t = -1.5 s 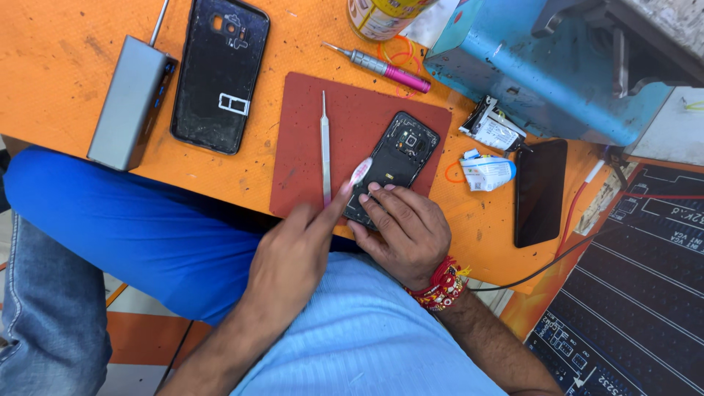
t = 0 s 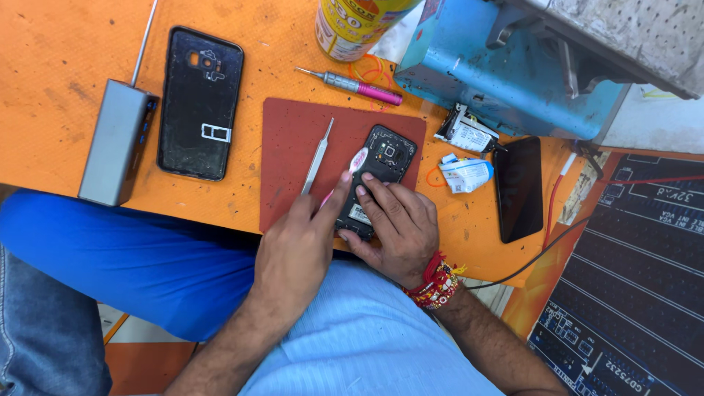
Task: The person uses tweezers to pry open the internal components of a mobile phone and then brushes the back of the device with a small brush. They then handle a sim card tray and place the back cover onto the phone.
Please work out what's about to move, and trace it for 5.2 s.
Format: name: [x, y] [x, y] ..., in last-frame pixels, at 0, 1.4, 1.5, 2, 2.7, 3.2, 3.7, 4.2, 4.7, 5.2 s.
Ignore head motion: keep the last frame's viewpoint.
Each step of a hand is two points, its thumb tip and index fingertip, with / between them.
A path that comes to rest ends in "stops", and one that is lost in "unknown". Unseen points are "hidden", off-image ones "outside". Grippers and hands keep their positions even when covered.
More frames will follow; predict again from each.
pink and white toothbrush: [338, 189] [324, 211] [330, 198] [309, 235] [325, 234] [328, 222] [319, 240] [327, 211] [312, 210] [288, 202]
left hand: [325, 224]/[348, 177] [306, 252]/[325, 206] [302, 254]/[320, 209] [285, 288]/[299, 246] [301, 269]/[320, 236] [306, 258]/[319, 227] [304, 272]/[317, 240] [304, 257]/[317, 223] [297, 249]/[308, 216] [280, 241]/[281, 208]
right hand: [343, 230]/[361, 189] [346, 230]/[361, 191] [346, 230]/[361, 191] [343, 229]/[362, 192] [340, 233]/[361, 192] [338, 235]/[361, 193] [338, 235]/[360, 193] [340, 234]/[361, 193] [334, 243]/[359, 194] [331, 235]/[332, 226]

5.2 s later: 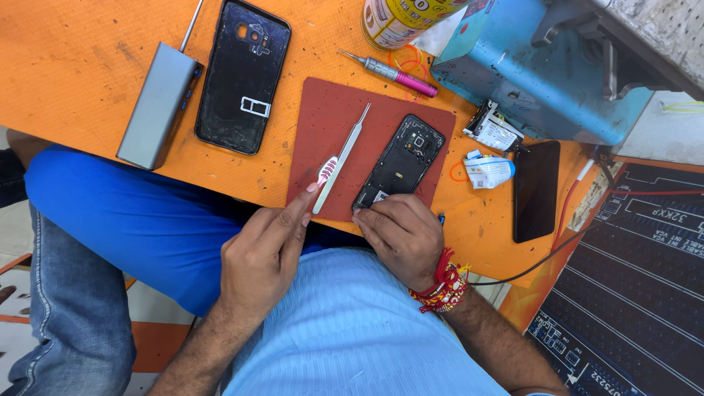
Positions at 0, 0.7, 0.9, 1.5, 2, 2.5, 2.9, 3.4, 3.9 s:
pink and white toothbrush: [319, 181] [320, 177] [316, 176] [294, 188] [341, 133] [319, 110] [326, 170] [348, 182] [352, 172]
black phone with exposed back: [399, 168] [398, 169] [397, 169] [397, 168] [396, 171] [401, 172] [400, 186] [402, 192] [400, 193]
slim metal pry tool: [342, 160] [342, 160] [342, 160] [342, 160] [342, 154] [319, 133] [310, 133] stops
left hand: [307, 220]/[313, 186] [308, 217]/[311, 180] [307, 216]/[310, 180] [297, 211]/[293, 174] [337, 185]/[335, 139] [307, 161]/[315, 114] [308, 209]/[316, 172] [335, 218]/[350, 176] [329, 216]/[351, 165]
right hand: [356, 218]/[359, 209] [365, 209]/[369, 198] [369, 218]/[359, 199] [373, 212]/[374, 200] [421, 176]/[466, 158] [359, 196]/[416, 130] [406, 220]/[392, 167] [369, 215]/[402, 154] [367, 216]/[400, 155]

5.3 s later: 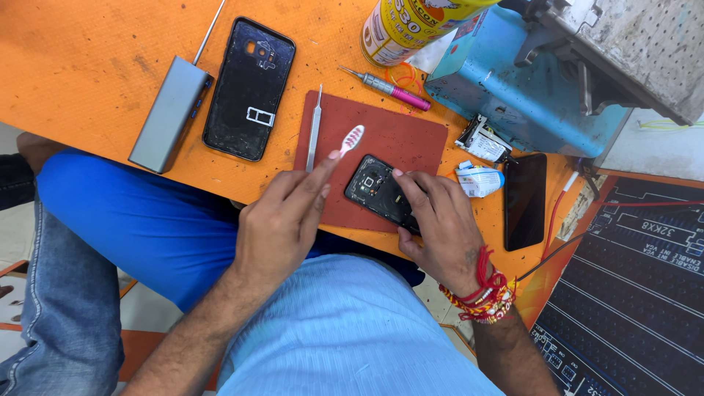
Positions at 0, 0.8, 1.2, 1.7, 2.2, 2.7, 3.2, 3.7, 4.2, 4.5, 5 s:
pink and white toothbrush: [340, 153] [336, 214] [354, 179] [378, 152] [396, 133] [393, 140] [369, 150] [408, 152] [394, 130] [354, 192] [318, 226]
black phone with exposed back: [394, 196] [388, 174] [388, 171] [391, 171] [393, 174] [394, 172] [391, 173] [398, 170] stops
left hand: [328, 193]/[337, 155] [316, 250]/[333, 217] [333, 215]/[349, 179] [354, 196]/[372, 154] [365, 177]/[402, 127] [363, 195]/[390, 136] [342, 190]/[373, 148] [366, 195]/[401, 147] [354, 170]/[382, 130] [324, 227]/[344, 189] [295, 257]/[314, 220]
right hand: [402, 232]/[401, 170] [366, 222]/[414, 147] [366, 219]/[410, 151] [369, 220]/[410, 153] [371, 219]/[415, 151] [370, 221]/[414, 158] [372, 222]/[417, 160] [371, 217]/[416, 165] [373, 216]/[415, 176] stops

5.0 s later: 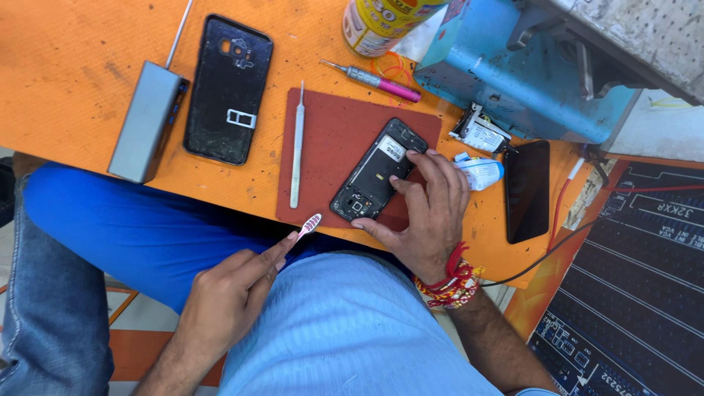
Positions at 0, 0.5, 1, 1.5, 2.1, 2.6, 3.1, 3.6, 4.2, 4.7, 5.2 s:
pink and white toothbrush: [298, 236] [299, 238] [149, 56] [141, 49] [127, 56] stops
black phone with exposed back: [378, 172] [364, 181] [381, 187] [382, 184] [389, 176] [388, 171] [379, 185] [381, 184] [386, 172] [373, 177] [359, 170]
silver SIM card tray: [241, 119] [241, 119] [241, 119] [241, 119] [246, 120] [246, 127] [290, 154] [287, 151] [280, 152] [289, 154] [297, 168]
left hand: [278, 269]/[295, 230] [288, 267]/[297, 237] [136, 76]/[124, 50] [129, 63]/[114, 36] [240, 127]/[241, 105] [247, 136]/[230, 114] [290, 165]/[275, 139] [285, 159]/[273, 140] [281, 157]/[276, 132] [261, 152]/[260, 145] [265, 170]/[267, 157]
right hand: [355, 223]/[398, 182] [378, 221]/[348, 166] [362, 212]/[378, 150] [380, 210]/[397, 153] [392, 195]/[391, 156] [385, 182]/[394, 163] [382, 193]/[389, 184] [384, 190]/[396, 195] [389, 180]/[399, 159] [368, 202]/[378, 159] [333, 177]/[320, 158]

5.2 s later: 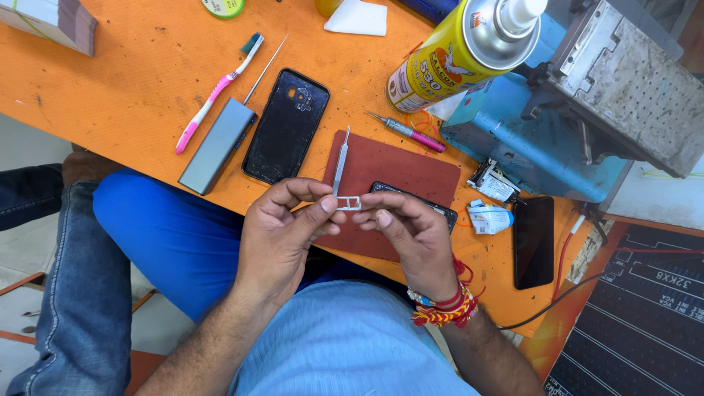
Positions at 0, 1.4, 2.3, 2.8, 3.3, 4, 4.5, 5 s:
silver SIM card tray: [345, 204] [342, 207] [345, 212] [348, 214] [348, 210] [331, 211] [357, 228] [359, 231]
left hand: [324, 201]/[326, 191] [324, 209]/[326, 202] [330, 216]/[332, 205] [336, 223]/[333, 202] [343, 220]/[332, 188] [328, 217]/[299, 205] [352, 237]/[335, 213] [355, 238]/[340, 221]
right hand: [380, 214]/[368, 197] [368, 206]/[353, 208] [378, 204]/[361, 205] [368, 214]/[363, 211] [363, 215]/[362, 212] [398, 249]/[418, 194] [372, 241]/[371, 229] [375, 241]/[374, 231]

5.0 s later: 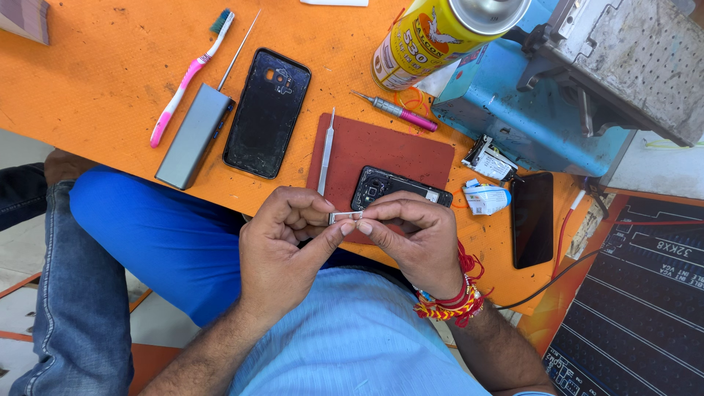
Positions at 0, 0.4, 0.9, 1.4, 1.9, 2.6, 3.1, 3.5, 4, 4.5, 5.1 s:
black phone with exposed back: [401, 195] [402, 199] [412, 190] [413, 177] [424, 213] [416, 191] [417, 195] [400, 228] stops
silver SIM card tray: [345, 217] [324, 211] [310, 208] [311, 210] [338, 225] [342, 226] [338, 227] [342, 229] [377, 233] [381, 232] hidden
left hand: [341, 225]/[324, 208] [322, 221]/[302, 203] [308, 217]/[287, 197] [309, 218]/[286, 197] [333, 233]/[304, 212] [337, 234]/[311, 212] [335, 235]/[309, 215] [334, 237]/[308, 219] [366, 242]/[359, 223] [374, 243]/[378, 219] [372, 250]/[383, 228]
right hand: [363, 227]/[362, 216] [386, 231]/[401, 184] [411, 207]/[419, 179] [408, 189]/[418, 176] [441, 200]/[417, 210] [428, 192]/[416, 187] [412, 209]/[421, 181] [389, 227]/[393, 215] [389, 233]/[388, 218] stops

